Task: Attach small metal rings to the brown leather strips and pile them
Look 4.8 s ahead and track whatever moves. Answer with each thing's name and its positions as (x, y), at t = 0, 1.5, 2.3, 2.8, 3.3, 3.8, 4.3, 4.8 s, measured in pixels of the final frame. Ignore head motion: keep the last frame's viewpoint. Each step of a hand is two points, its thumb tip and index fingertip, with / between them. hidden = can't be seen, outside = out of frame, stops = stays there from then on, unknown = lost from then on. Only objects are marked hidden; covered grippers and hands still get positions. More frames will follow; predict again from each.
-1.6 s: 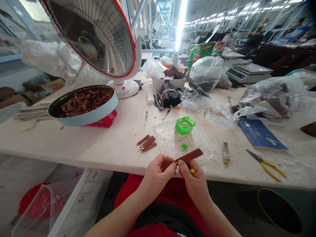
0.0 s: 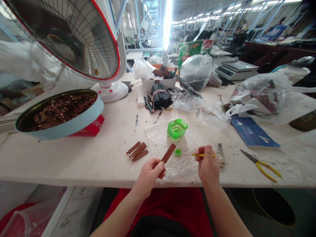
brown leather strip with metal ring: (168, 154) hidden (138, 152) stops
brown leather strip with metal ring: hidden hidden hidden hidden (85, 122) (173, 185) (177, 183) (178, 190)
yellow-handled awl: (204, 155) hidden hidden hidden (134, 176) (176, 200) (182, 198) (181, 204)

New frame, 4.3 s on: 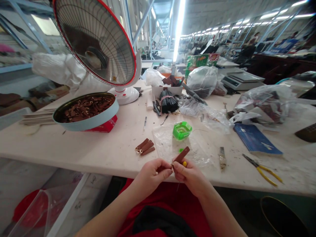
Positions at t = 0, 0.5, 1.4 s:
brown leather strip with metal ring: (181, 155) (181, 159) (173, 142)
yellow-handled awl: (184, 165) (183, 169) (197, 144)
left hand: (172, 170)/(170, 171) (170, 166)/(163, 169) (168, 148)/(166, 151)
right hand: (174, 162)/(174, 165) (173, 163)/(172, 168) (200, 137)/(193, 141)

